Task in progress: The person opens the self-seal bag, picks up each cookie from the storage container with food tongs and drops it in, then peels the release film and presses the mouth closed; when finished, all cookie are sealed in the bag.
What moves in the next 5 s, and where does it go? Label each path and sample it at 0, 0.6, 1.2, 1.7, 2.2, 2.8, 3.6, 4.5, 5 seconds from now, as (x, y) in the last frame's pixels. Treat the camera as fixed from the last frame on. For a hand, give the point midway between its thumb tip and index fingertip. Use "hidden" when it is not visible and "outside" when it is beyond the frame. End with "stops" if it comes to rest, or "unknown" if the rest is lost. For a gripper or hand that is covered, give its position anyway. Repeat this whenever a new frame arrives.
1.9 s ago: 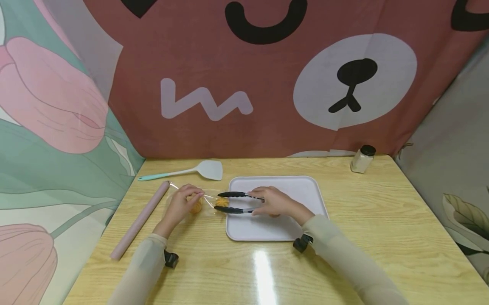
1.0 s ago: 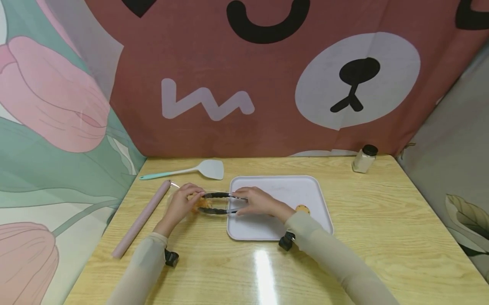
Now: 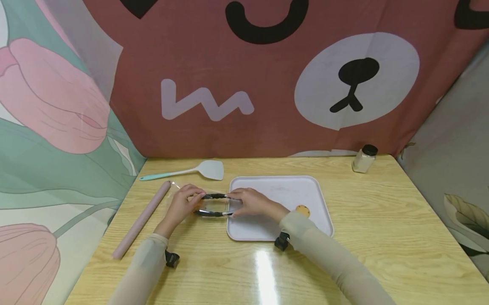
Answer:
black-tipped metal tongs: (225, 205) (237, 203) (256, 201) (273, 203) (289, 209) (299, 214) stops
right hand: (231, 206) (242, 204) (262, 204) (280, 206) (296, 213) (306, 217) stops

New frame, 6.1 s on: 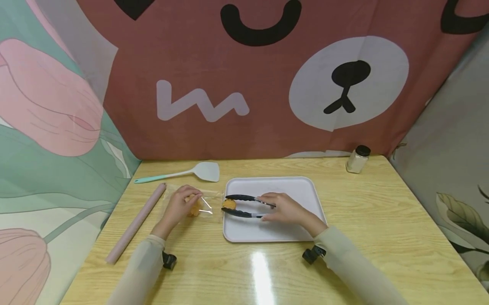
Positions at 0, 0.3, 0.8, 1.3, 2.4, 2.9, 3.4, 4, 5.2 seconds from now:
black-tipped metal tongs: (255, 207) (248, 205) (236, 206) (229, 205) (224, 203) (228, 204) (242, 208) (270, 212) (321, 216)
round golden cookie: (228, 205) (222, 204) (212, 206) (205, 204) stops
right hand: (261, 209) (253, 206) (241, 207) (235, 206) (228, 205) (233, 205) (248, 210) (277, 216) (329, 222)

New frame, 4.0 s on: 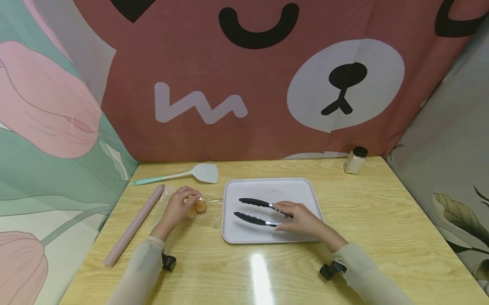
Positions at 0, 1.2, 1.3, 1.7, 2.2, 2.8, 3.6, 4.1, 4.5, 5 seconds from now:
black-tipped metal tongs: (268, 213) (319, 217) (320, 218) (322, 220) (323, 221) (323, 220) (324, 222) (326, 223) (324, 221) (308, 213)
round golden cookie: (297, 212) (297, 212) (297, 212) (297, 212) (297, 212) (297, 213) (299, 213) (299, 212) (297, 210) (280, 205)
right hand: (276, 217) (328, 223) (329, 224) (331, 226) (332, 227) (331, 226) (334, 228) (335, 228) (333, 226) (316, 218)

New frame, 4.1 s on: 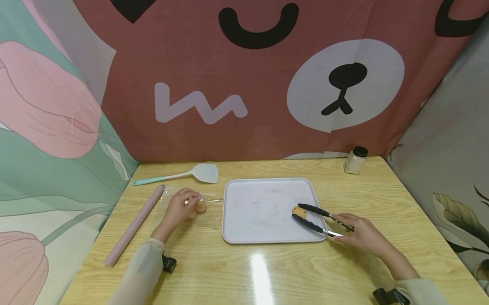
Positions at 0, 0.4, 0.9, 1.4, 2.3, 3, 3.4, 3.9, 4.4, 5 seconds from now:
black-tipped metal tongs: (326, 223) (324, 221) (308, 213) (277, 210) (241, 211) (237, 207) (235, 209) (228, 203) (223, 203) (222, 202)
round golden cookie: (299, 212) (297, 210) (280, 205) (250, 204) (215, 210) (213, 207) (210, 210) (203, 203) stops
right hand: (335, 228) (333, 226) (316, 218) (284, 214) (248, 212) (244, 209) (241, 211) (234, 205) (229, 204) (226, 203)

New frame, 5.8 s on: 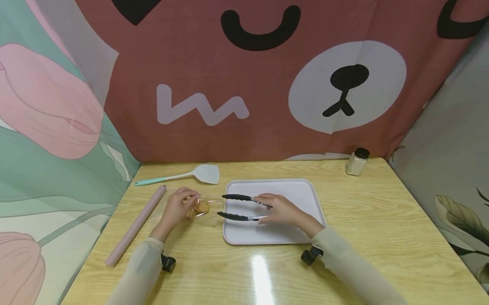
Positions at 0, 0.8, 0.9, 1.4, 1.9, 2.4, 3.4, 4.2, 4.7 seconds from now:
black-tipped metal tongs: (251, 208) (301, 201) (309, 202) (336, 206) (356, 209) (356, 209) (356, 216) stops
right hand: (257, 210) (309, 204) (316, 205) (343, 209) (358, 212) (356, 213) (334, 197) (243, 190) (222, 197)

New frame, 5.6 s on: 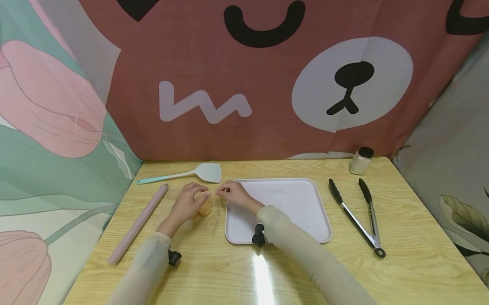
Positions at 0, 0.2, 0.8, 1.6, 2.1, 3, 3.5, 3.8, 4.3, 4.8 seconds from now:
right hand: (218, 193) (217, 192) (217, 190) (219, 190) (218, 193) (214, 193) (216, 194) (219, 193) (226, 194) (227, 202)

